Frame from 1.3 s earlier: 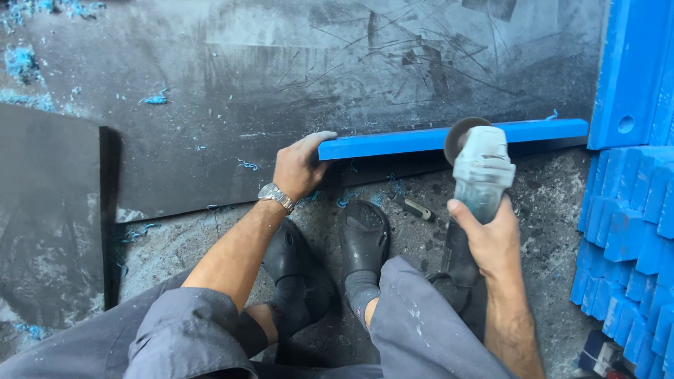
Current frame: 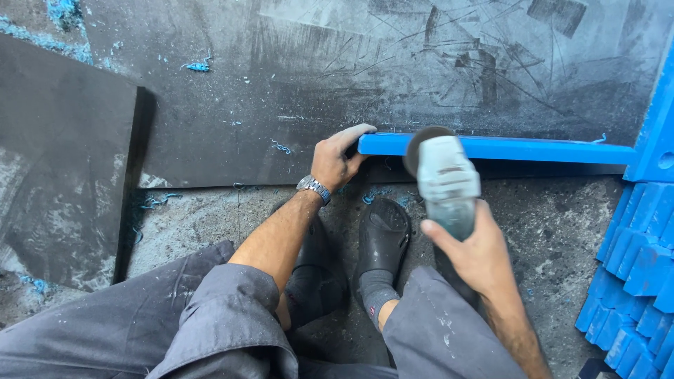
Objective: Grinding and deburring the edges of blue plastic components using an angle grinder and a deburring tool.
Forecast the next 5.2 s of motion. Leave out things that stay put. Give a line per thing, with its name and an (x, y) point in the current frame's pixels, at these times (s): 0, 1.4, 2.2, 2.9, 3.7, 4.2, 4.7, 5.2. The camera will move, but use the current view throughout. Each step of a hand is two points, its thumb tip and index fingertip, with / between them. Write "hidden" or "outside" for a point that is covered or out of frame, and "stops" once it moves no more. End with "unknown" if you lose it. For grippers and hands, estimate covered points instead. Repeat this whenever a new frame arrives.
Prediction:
angle grinder: (451, 202) (520, 210) outside outside outside outside outside outside
blue plastic plate with two holes: (497, 149) (521, 142) (580, 153) outside outside outside outside outside
left hand: (368, 148)/(372, 126) (385, 145)/(396, 130) (456, 147)/(466, 103) outside outside outside outside outside
right hand: (426, 226)/(453, 203) (475, 227)/(483, 210) (643, 304)/(648, 276) outside outside outside outside outside

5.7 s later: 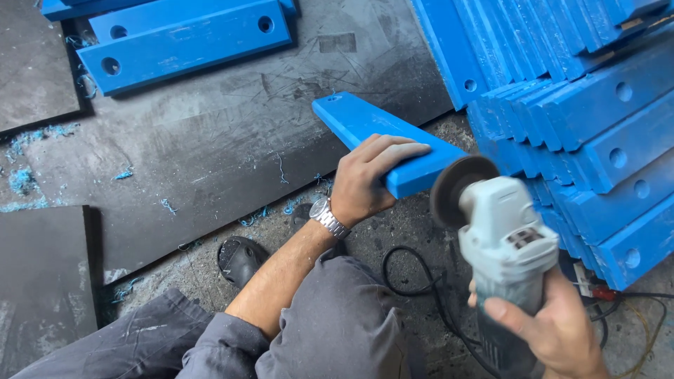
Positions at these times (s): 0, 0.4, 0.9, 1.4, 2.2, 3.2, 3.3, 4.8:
angle grinder: (508, 276) (489, 279) (506, 222) (429, 194) (413, 201) (421, 214) stops
blue plastic plate with two holes: (381, 135) (390, 142) (334, 141) (239, 162) (262, 171) (267, 173) stops
pen-shaped deburring tool: (351, 198) (351, 198) (351, 198) (351, 198) (351, 198) (330, 134) stops
left hand: (408, 179)/(422, 145) (429, 197)/(435, 154) (319, 187)/(321, 153) (144, 205)/(154, 204) (198, 209)/(180, 218) (287, 188)/(267, 148) stops
right hand: (499, 303)/(506, 253) (476, 323)/(488, 254) (509, 257)/(495, 218) (416, 223)/(441, 193) (403, 225)/(414, 202) (335, 138)/(342, 131) stops

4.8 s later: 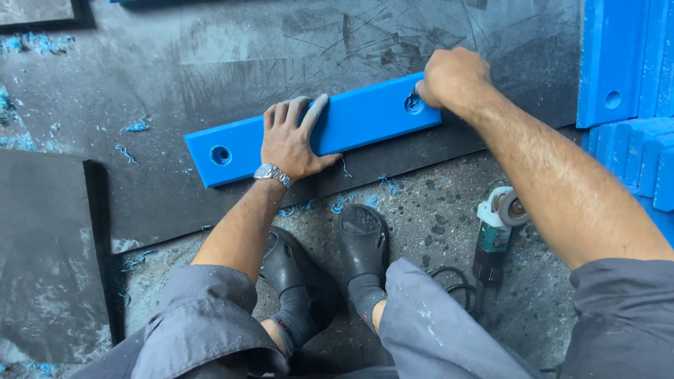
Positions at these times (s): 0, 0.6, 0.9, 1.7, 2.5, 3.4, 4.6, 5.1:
blue plastic plate with two holes: (316, 128) (313, 129) (316, 128) (384, 109) (409, 83) (425, 77) (366, 108) (335, 192)
pen-shaped deburring tool: (419, 91) hidden hidden (459, 115) (366, 99) (365, 83) (439, 164) (452, 146)
left hand: (336, 156)/(326, 94) (337, 157)/(324, 94) (336, 159)/(324, 95) (296, 168)/(275, 105) (346, 151)/(319, 92) (354, 153)/(328, 93) (257, 160)/(287, 174) (220, 283)/(250, 197)
right hand: (420, 90)/(438, 77) (415, 96)/(421, 86) (436, 89)/(452, 78) (452, 124)/(457, 102) (371, 101)/(377, 97) (367, 101)/(373, 83) (429, 145)/(422, 156) (437, 126)/(440, 136)

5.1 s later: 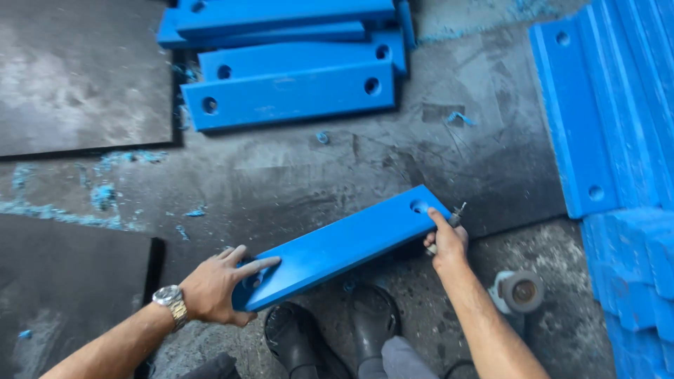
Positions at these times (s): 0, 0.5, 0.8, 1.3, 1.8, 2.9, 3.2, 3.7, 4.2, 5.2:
angle grinder: (513, 307) (513, 307) (513, 307) (513, 307) (513, 307) (513, 307) (513, 307) (513, 307) (513, 307) (499, 306)
blue plastic plate with two holes: (339, 247) outside outside hidden hidden hidden hidden hidden hidden hidden
blue plastic plate with two holes: (574, 118) (574, 118) (574, 118) (559, 120) (528, 119) (440, 226) (386, 288) (333, 217) (356, 212) (360, 207)
pen-shaped deburring tool: (448, 226) outside (515, 126) (565, 182) (531, 176) hidden hidden hidden (382, 249) (382, 249)
left hand: (248, 321)/(280, 255) (120, 1)/outside (322, 216)/(321, 201) (359, 249)/(358, 240) (362, 253)/(359, 246) (371, 258)/(374, 232) (363, 262)/(381, 249) (329, 230)/(319, 215) (344, 223)/(337, 209) (344, 222)/(333, 209)
right hand: (431, 210)/(437, 218) outside (490, 111)/(486, 121) (545, 191)/(577, 186) (507, 185)/(535, 179) (456, 309)/(457, 255) (450, 369)/(422, 297) (404, 275)/(404, 260) (413, 304)/(419, 286) (484, 333)/(509, 316)

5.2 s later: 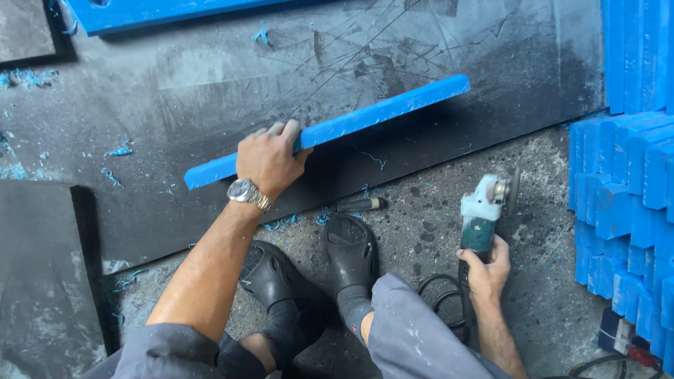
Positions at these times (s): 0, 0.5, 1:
angle grinder: (480, 226) (522, 186) (509, 161)
blue plastic plate with two holes: (330, 131) (333, 145) (338, 144)
left hand: (310, 150)/(296, 134) (308, 164)/(299, 147) (306, 161)/(303, 148)
right hand: (462, 252)/(487, 233) (520, 229)/(497, 188) (484, 178)/(495, 158)

